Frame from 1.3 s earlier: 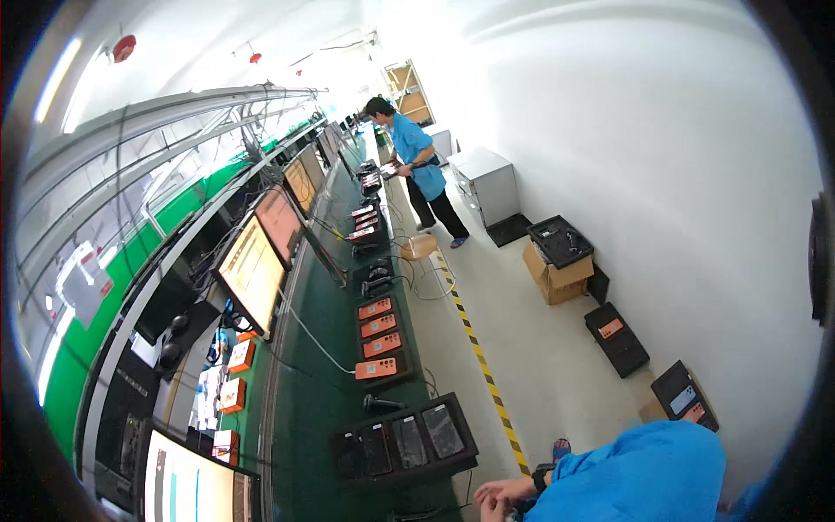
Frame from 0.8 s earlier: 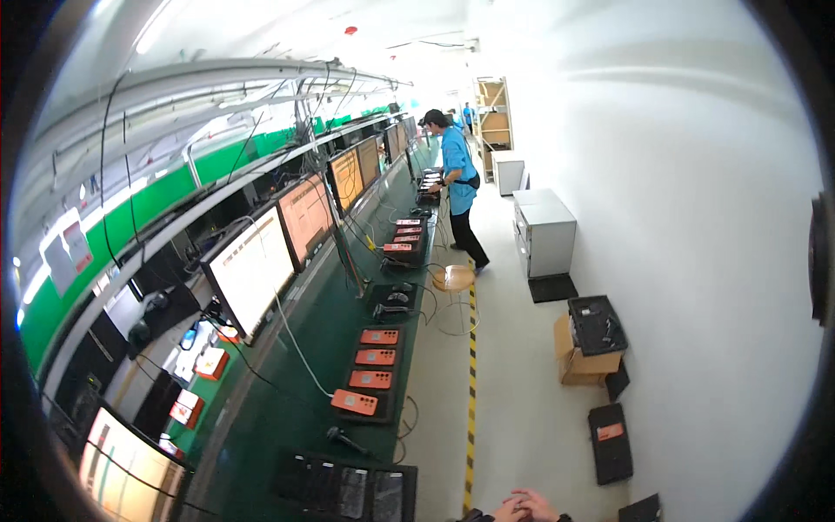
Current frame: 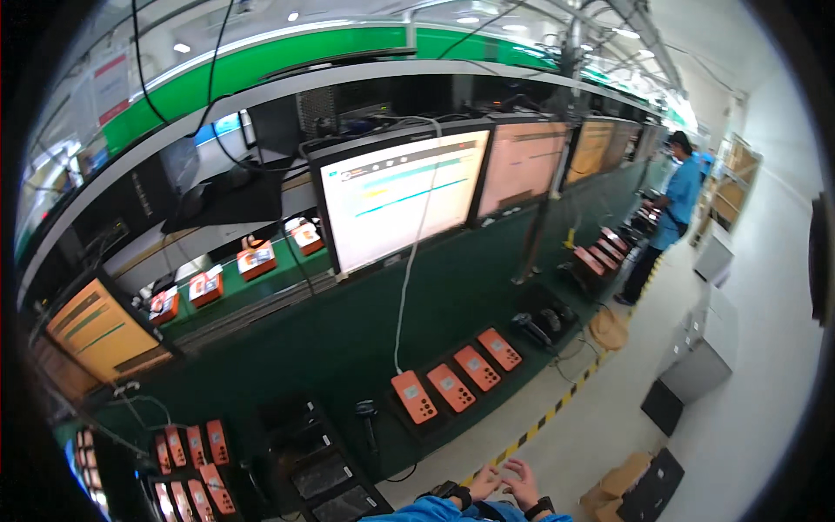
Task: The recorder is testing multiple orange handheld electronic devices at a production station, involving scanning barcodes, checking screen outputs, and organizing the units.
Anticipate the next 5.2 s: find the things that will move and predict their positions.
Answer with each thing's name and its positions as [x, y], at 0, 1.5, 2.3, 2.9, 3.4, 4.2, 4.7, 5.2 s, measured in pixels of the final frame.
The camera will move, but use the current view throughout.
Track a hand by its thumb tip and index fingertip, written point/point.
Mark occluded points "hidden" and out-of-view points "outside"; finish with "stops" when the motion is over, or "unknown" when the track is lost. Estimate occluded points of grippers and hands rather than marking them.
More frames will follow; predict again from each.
left hand: [502, 481]/[501, 477] [520, 508]/[509, 481] outside/[462, 521] outside outside [573, 377]/[576, 355] [559, 359]/[559, 340] [449, 449]/[457, 412]
right hand: [506, 476]/[509, 461] [515, 521]/[491, 509] [535, 471]/[534, 466] [530, 472]/[534, 478] [568, 475]/[572, 480] [578, 425]/[582, 431] [574, 417]/[580, 422] [558, 425]/[563, 431]

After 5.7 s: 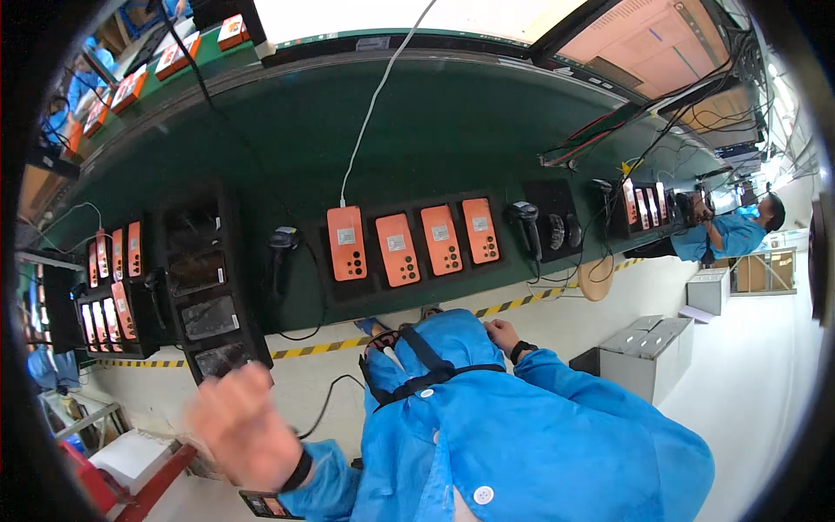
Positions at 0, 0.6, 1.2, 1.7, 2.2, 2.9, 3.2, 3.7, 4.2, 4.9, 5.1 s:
orange smartphone: [346, 243] [346, 243] [346, 243] [346, 243] [346, 243] [344, 242] [344, 248] [367, 259] [348, 259] stops
white USB cable: [376, 94] [376, 94] [376, 94] [376, 94] [376, 94] [376, 94] [376, 94] [501, 39] [531, 63] [454, 102] [413, 70]
black barcode scanner: [280, 254] [280, 254] [280, 254] [280, 254] [280, 254] [280, 254] [280, 254] [280, 254] [280, 254] [275, 274] [305, 287]
left hand: [220, 430]/[231, 419] [336, 352]/[338, 352] [336, 313]/[344, 316] [341, 300]/[349, 297] [349, 256]/[333, 250] [345, 259]/[329, 250] [343, 252]/[329, 244] [359, 276]/[357, 264] [334, 266]/[330, 255] [299, 289]/[284, 283] [328, 302]/[315, 299]
right hand: [484, 324]/[484, 332] [498, 319]/[500, 327] [475, 347]/[476, 356] [474, 328]/[474, 333] [472, 293]/[471, 303] [456, 262]/[453, 267] [428, 259]/[425, 263] [390, 222]/[386, 229] [453, 258]/[445, 270] [475, 268]/[469, 284] [472, 268]/[465, 284]

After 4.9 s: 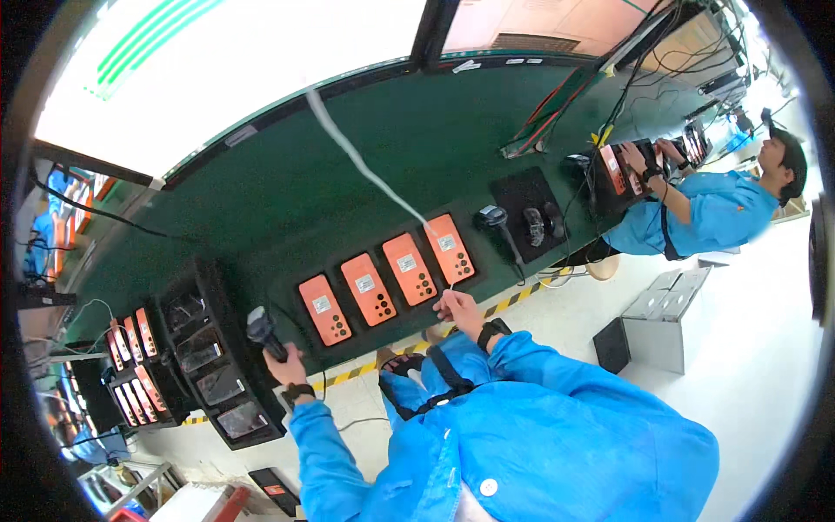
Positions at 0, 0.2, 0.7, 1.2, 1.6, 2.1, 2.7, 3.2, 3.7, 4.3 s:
white USB cable: [350, 153] [282, 144] [242, 154] [226, 141] [244, 128] [279, 91] [300, 108] [341, 108] [323, 102] [354, 86]
black barcode scanner: [266, 334] [293, 342] [377, 330] [367, 325] [357, 309] [356, 310] [358, 316] [356, 319] [356, 316] [312, 316]
left hand: [290, 344]/[277, 340] [315, 352]/[304, 351] [396, 346]/[385, 340] [382, 340]/[370, 339] [377, 329]/[369, 326] [368, 327]/[359, 321] [372, 334]/[360, 324] [375, 337]/[353, 316] [374, 335]/[362, 326] [333, 334]/[324, 325]
right hand: [448, 292]/[445, 308] [444, 292]/[443, 308] [450, 279]/[448, 297] [438, 281]/[430, 288] [407, 306]/[415, 290] [404, 301]/[413, 281] [401, 302]/[414, 290] [396, 297]/[409, 271] [395, 299]/[402, 290] [365, 288]/[374, 282]

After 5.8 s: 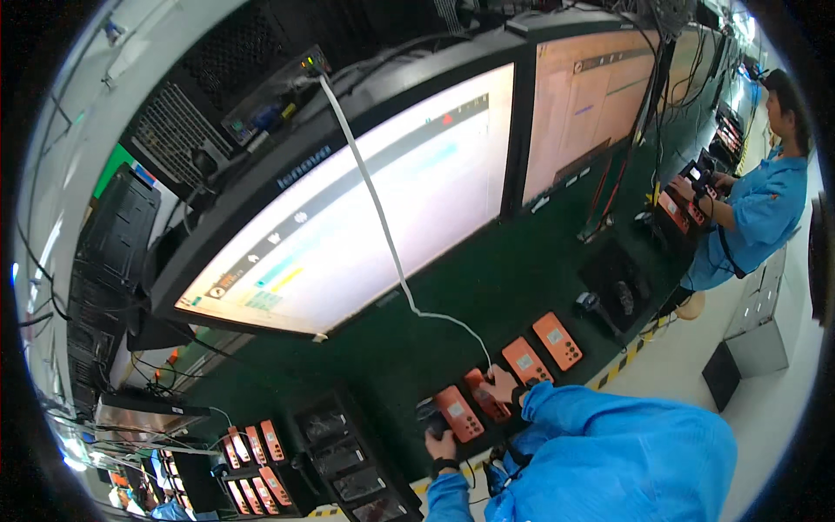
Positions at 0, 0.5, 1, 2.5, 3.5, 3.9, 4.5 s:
orange smartphone: [487, 395] [497, 402] [500, 406] [482, 391] stops
white USB cable: [391, 248] [400, 246] [351, 298] [454, 325] stops
black barcode scanner: [431, 419] [405, 420] [405, 420] [405, 420] hidden hidden hidden
black tray of four orange phones: [252, 445] [252, 445] [252, 445] [252, 445] [252, 445] [255, 442] [234, 450]
white USB cable: hidden hidden hidden [203, 445] [203, 445] [203, 397] [224, 438]
left hand: [449, 431]/[437, 424] [491, 407]/[491, 396] [496, 412]/[489, 400] outside [243, 502]/[239, 499] stops
right hand: [481, 384]/[492, 377] [498, 379]/[493, 383] [496, 403]/[494, 399] outside [238, 457]/[242, 457] [235, 418]/[242, 418] [234, 424]/[239, 424]

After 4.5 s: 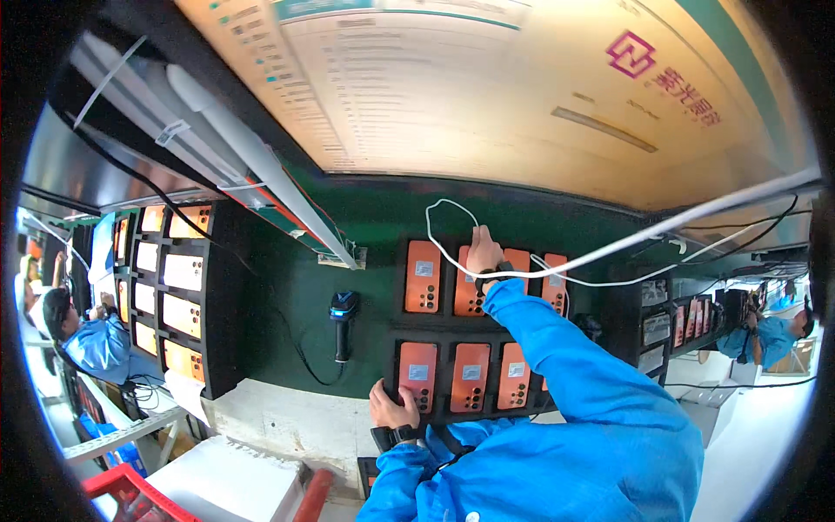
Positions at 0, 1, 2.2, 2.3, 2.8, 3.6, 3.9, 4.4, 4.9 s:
black tray of four orange phones: [485, 282] [552, 223] stops
white USB cable: [574, 264] [497, 132] [432, 223] [446, 193] [389, 235] [350, 282] [472, 184] stops
black and blue barcode scanner: [342, 322] [343, 325] [375, 379] [349, 347] [347, 321] stops
orange smartphone: [416, 376] [416, 376] [416, 376] [416, 376] [421, 394] [421, 404] [416, 351] stops
white USB cable: [652, 274] [652, 274] [652, 274] [652, 274] [652, 274] [652, 274] [652, 274] [639, 252] [681, 283]
black barcode scanner: [587, 326] [587, 326] [587, 326] [587, 326] [587, 326] [587, 326] [587, 326] [587, 326] [592, 350]
left hand: [400, 390]/[381, 383] [385, 378]/[356, 361] [388, 394]/[378, 387] [362, 362]/[343, 350] [418, 400]/[416, 392] [417, 403]/[416, 395] [402, 355]/[387, 336] [468, 395]/[467, 394] [501, 389]/[502, 386]
right hand: [476, 232]/[480, 237] [482, 274]/[485, 281] [425, 366]/[430, 370] [411, 365]/[431, 362] [434, 381]/[426, 374] [434, 408]/[434, 391] [563, 329]/[580, 321] [578, 343]/[580, 341] [584, 371]/[595, 357]

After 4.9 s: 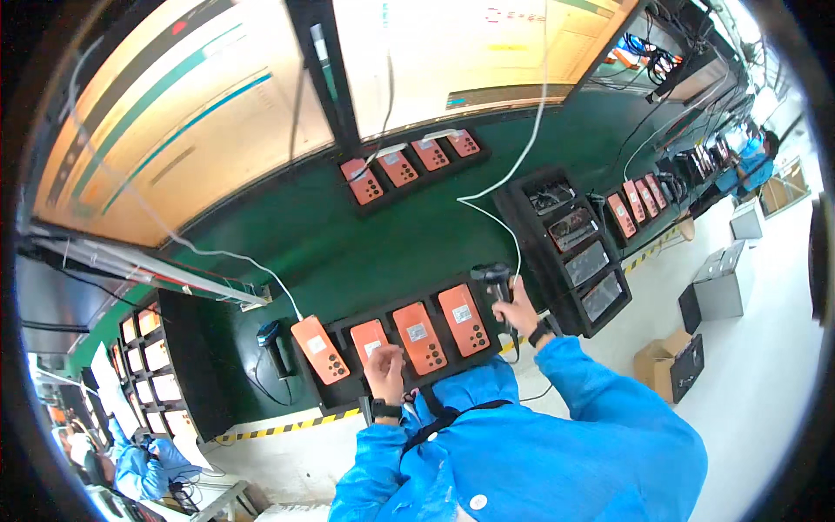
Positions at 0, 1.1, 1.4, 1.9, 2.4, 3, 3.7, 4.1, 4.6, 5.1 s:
white USB cable: [515, 167] [505, 125] [376, 177] [426, 202] [364, 206] [364, 206] [364, 206] hidden hidden hidden
orange smartphone: [419, 338] [419, 339] [419, 351] [432, 358] [413, 326] [413, 326] hidden hidden hidden hidden
left hand: [397, 355]/[396, 352] [413, 335]/[399, 323] [411, 355]/[400, 339] [418, 360]/[410, 344] [477, 353]/[473, 342] [636, 387]/[636, 383] [661, 258]/[659, 256] [635, 247]/[632, 234] [632, 248]/[626, 247] [630, 251]/[628, 248]
right hand: [496, 307]/[502, 289] [508, 263]/[504, 268] [442, 309]/[436, 309] [428, 340]/[423, 331] [561, 410]/[558, 408] [596, 433]/[593, 433] [667, 338]/[663, 339] [671, 282]/[668, 282] [677, 242]/[675, 245] [655, 247]/[650, 250]

